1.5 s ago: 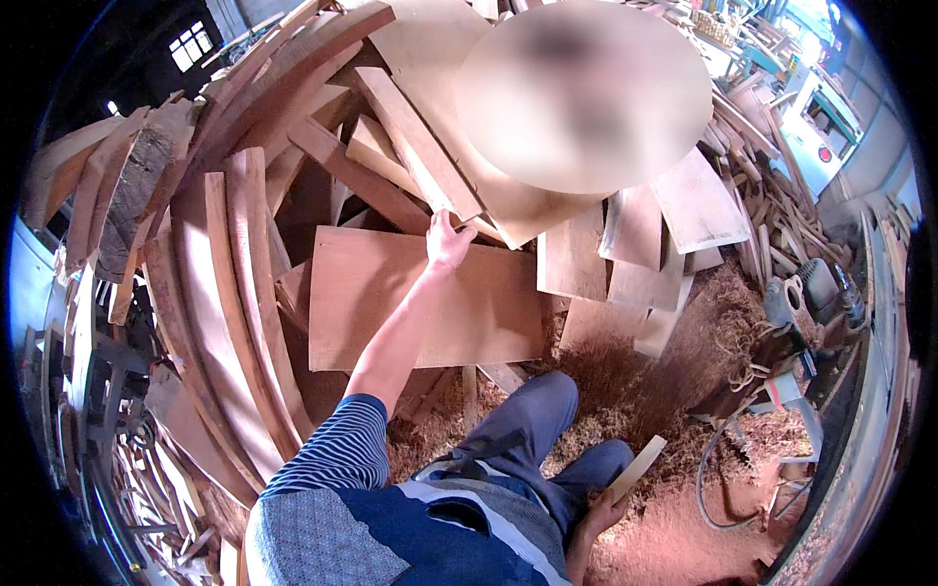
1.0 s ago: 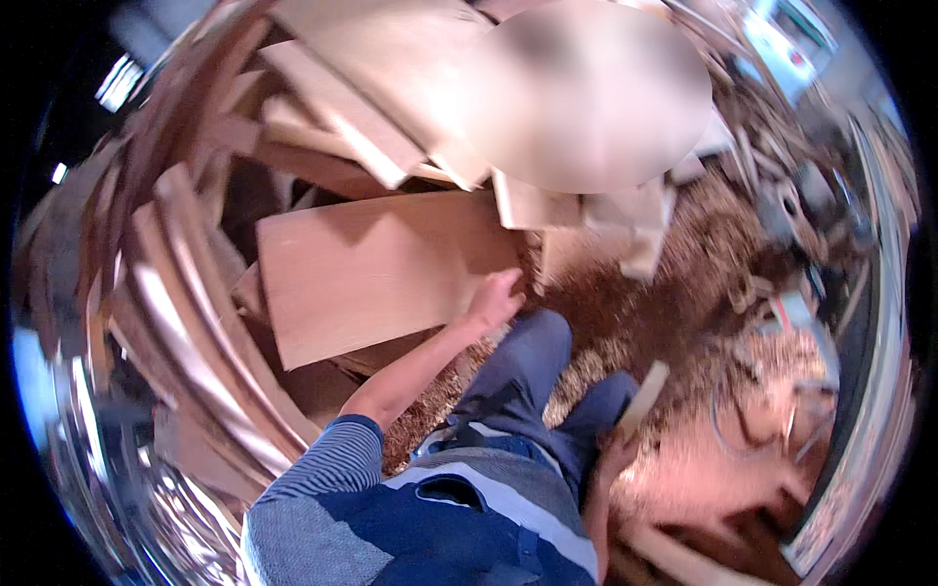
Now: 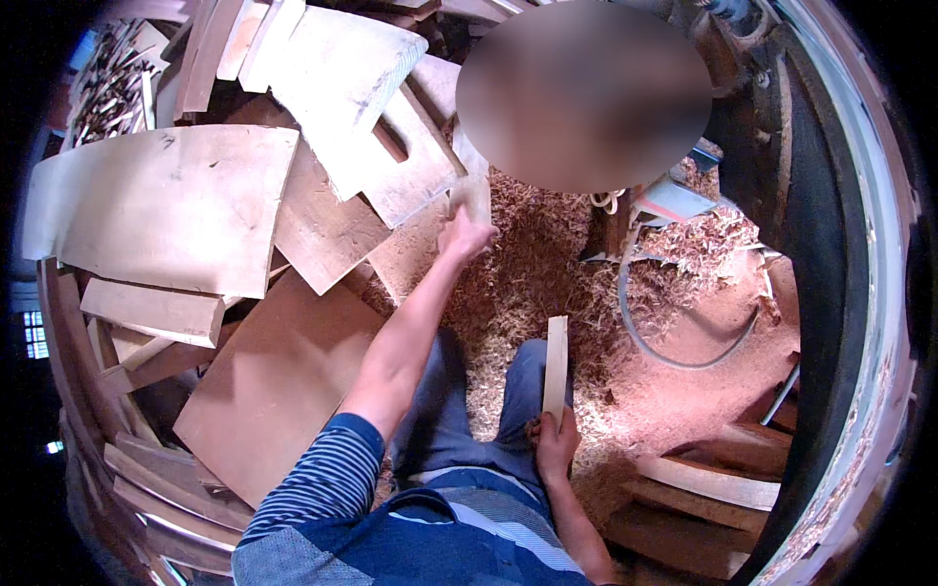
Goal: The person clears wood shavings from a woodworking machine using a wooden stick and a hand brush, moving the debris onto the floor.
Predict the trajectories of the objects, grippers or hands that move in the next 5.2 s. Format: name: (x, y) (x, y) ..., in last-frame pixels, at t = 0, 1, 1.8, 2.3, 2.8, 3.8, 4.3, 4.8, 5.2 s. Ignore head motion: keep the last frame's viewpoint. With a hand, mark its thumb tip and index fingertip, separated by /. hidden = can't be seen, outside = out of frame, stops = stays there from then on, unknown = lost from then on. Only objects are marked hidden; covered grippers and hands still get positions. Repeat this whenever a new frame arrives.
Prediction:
short flat wooden stick: (555, 371) (562, 364) (562, 368) (562, 360) (562, 351) (560, 343) (554, 351) (553, 344) (558, 340)
thick pale wooden plank: (471, 173) (422, 503) (449, 411) (381, 481) (163, 451) (175, 414) (182, 422) (173, 398) (171, 394)
left hand: (495, 232)/(461, 208) (412, 438)/(477, 413) (473, 398)/(474, 381) (433, 457)/(422, 409) (261, 445)/(249, 431) (222, 427)/(236, 397) (214, 436)/(225, 398) (233, 419)/(244, 403) (236, 411)/(247, 404)
right hand: (549, 415)/(552, 409) (554, 402)/(555, 396) (553, 401)/(555, 391) (552, 398)/(555, 385) (559, 388)/(568, 370) (563, 377)/(565, 370) (558, 384)/(557, 379) (557, 378)/(558, 372) (562, 375)/(566, 368)

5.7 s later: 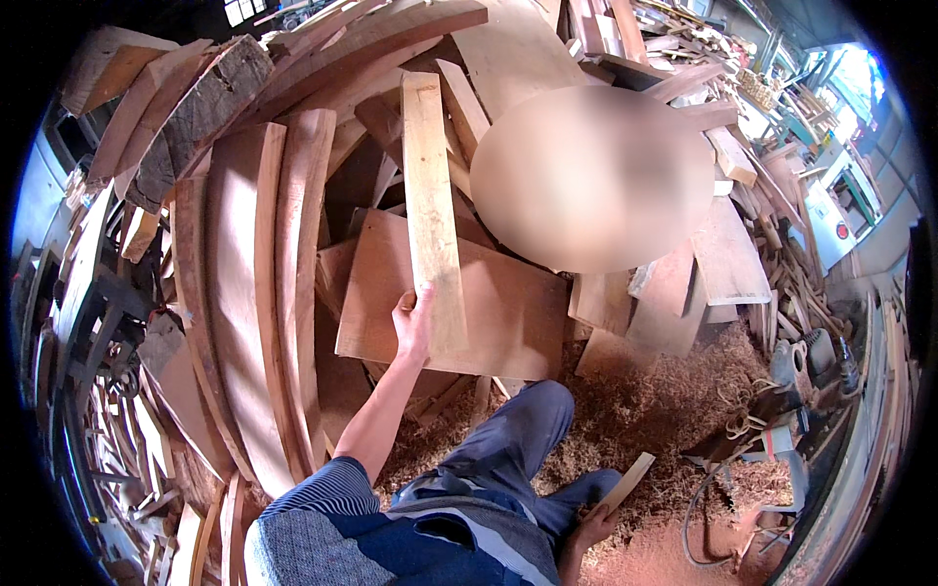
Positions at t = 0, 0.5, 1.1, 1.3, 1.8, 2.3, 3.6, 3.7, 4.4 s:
short flat wooden stick: (626, 483) (620, 485) (621, 483) (623, 486) (622, 496) (660, 470) (750, 508) (747, 509) (666, 454)
thick pale wooden plank: (432, 209) (394, 203) (383, 154) (399, 147) stops
left hand: (427, 286)/(430, 291) (384, 239)/(382, 259) (369, 192)/(342, 189) (407, 215)/(378, 189) (521, 236)/(516, 211) (513, 183)/(505, 164) (509, 181)/(506, 168) stops
right hand: (610, 505)/(609, 503) (602, 505)/(602, 505) (601, 505)/(596, 506) (601, 509)/(596, 508) (605, 514)/(604, 509) (641, 482)/(640, 479) (741, 520)/(734, 523) (739, 522)/(731, 526) (661, 453)/(657, 448)

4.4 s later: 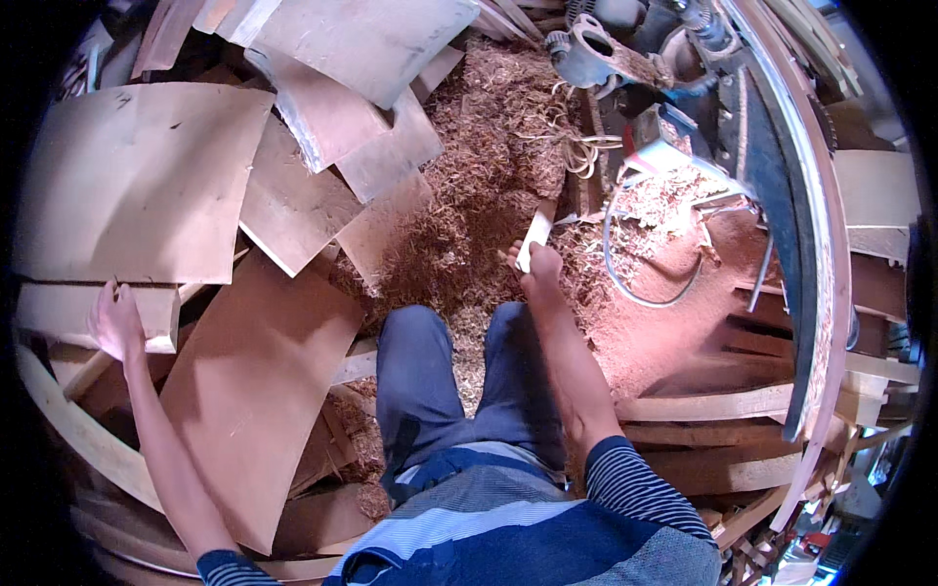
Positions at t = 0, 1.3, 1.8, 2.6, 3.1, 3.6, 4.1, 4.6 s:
short flat wooden stick: (536, 237) (453, 142) (478, 173) (540, 259) (644, 358) (653, 484) hidden hidden
long pale wooden strip: hidden hidden (493, 123) (497, 206) (584, 250) (599, 338) (589, 381) (590, 310)
pile of wood shavings: (491, 190) (469, 203) stops
left hand: (125, 285)/(115, 279) (121, 302)/(118, 299) (122, 299)/(121, 294) (301, 255)/(297, 252) (546, 235)/(538, 234) (593, 267)/(581, 265) (608, 419)/(604, 416) (617, 346)/(619, 350)
right hand: (530, 243)/(521, 241) (458, 174)/(479, 160) (488, 184)/(497, 180) (533, 289)/(501, 281) (638, 388)/(603, 394) (636, 518)/(616, 507) (611, 574)/(616, 562) (595, 537)/(611, 523)

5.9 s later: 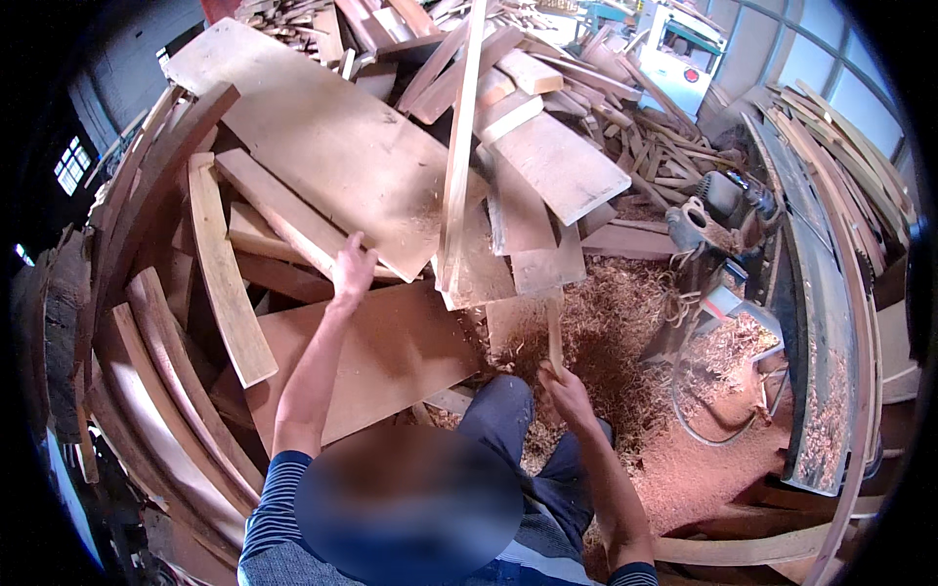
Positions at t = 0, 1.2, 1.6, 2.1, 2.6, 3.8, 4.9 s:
short flat wooden stick: (555, 334) (645, 403) (639, 384) (628, 374) (635, 372) (581, 338) (596, 528)
pile of wood shavings: (601, 337) (601, 337) (579, 334) (595, 310) (583, 320) (576, 315) (611, 406)
left hand: (374, 250)/(361, 235) (386, 238)/(352, 204) (398, 235)/(361, 199) (395, 239)/(357, 212) (393, 242)/(354, 214) (376, 238)/(344, 208) (388, 239)/(365, 210)
right hand: (542, 375)/(543, 367) (632, 378)/(628, 381) (627, 368)/(629, 365) (630, 345)/(627, 348) (633, 343)/(627, 345) (585, 318)/(585, 321) (595, 561)/(595, 559)

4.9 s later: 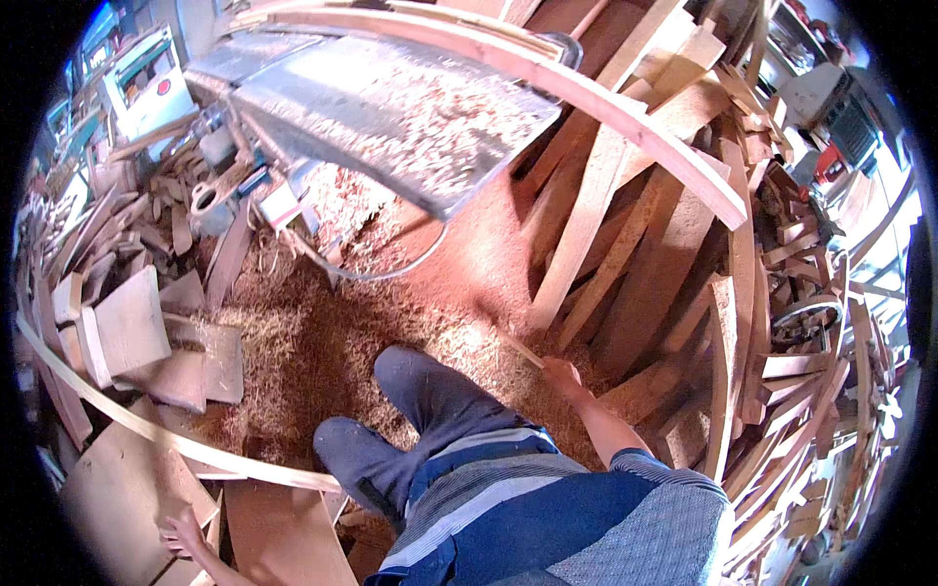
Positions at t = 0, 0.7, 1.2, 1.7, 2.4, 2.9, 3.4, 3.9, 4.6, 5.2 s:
short flat wooden stick: (520, 349) (543, 343) (709, 265) (594, 371) stops
longer thin wooden stick: hidden hidden hidden hidden (702, 293) (628, 296) (525, 330) (476, 267) (457, 334) (421, 281)
pile of wood shavings: (300, 337) (300, 337) (300, 337) (300, 337) (300, 337) (300, 337) (300, 337) (300, 337) (353, 328) (348, 334)
left hand: (188, 504)/(164, 515) (287, 245)/(331, 223) (322, 144)/(341, 137) (331, 144)/(335, 138) (363, 128)/(379, 114) (361, 129)/(376, 122) (375, 126)/(386, 127) (313, 406)/(298, 398) (330, 480)/(313, 486) (330, 482)/(312, 489)
right hand: (547, 370)/(545, 368) (610, 358)/(608, 355) (767, 220)/(773, 210) (724, 153)/(732, 151) (703, 347)/(692, 338) (627, 352)/(628, 350) (589, 393)/(591, 382) (505, 294)/(516, 287) (490, 336)/(496, 330) (462, 298)/(472, 295)

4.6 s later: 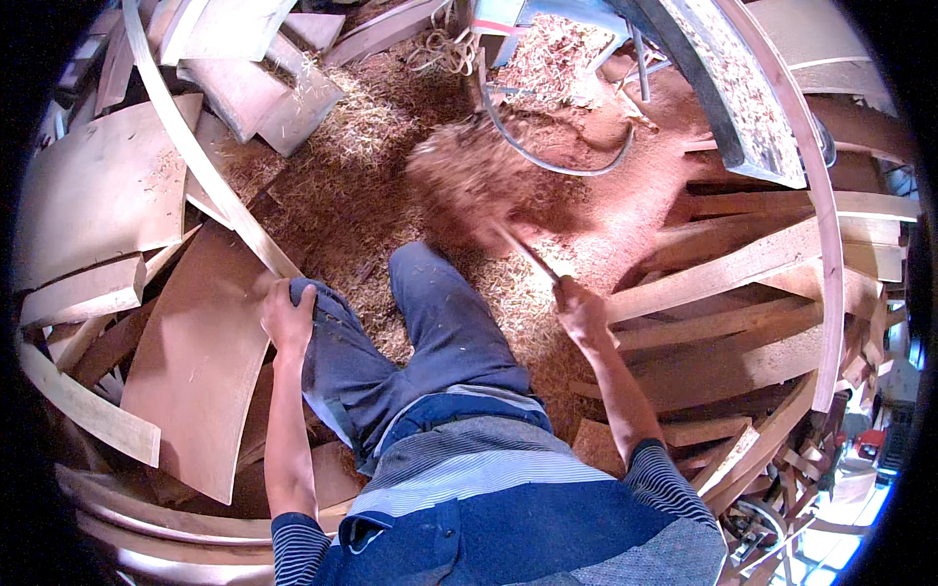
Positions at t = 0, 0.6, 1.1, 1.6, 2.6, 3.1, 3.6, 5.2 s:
longer thin wooden stick: (535, 259) (547, 189) (572, 187) (561, 199) (552, 167) (515, 212) (523, 175) (541, 199)
pile of wood shavings: (447, 176) (447, 175) (429, 170) (429, 170) (429, 170) (428, 196) (421, 192) (442, 182)
right hand: (560, 287)/(569, 287) (568, 236)/(576, 241) (589, 230)/(598, 233) (585, 231)/(593, 231) (566, 214)/(572, 213) (556, 271)/(567, 274) (551, 218)/(557, 220) (564, 233)/(572, 229)

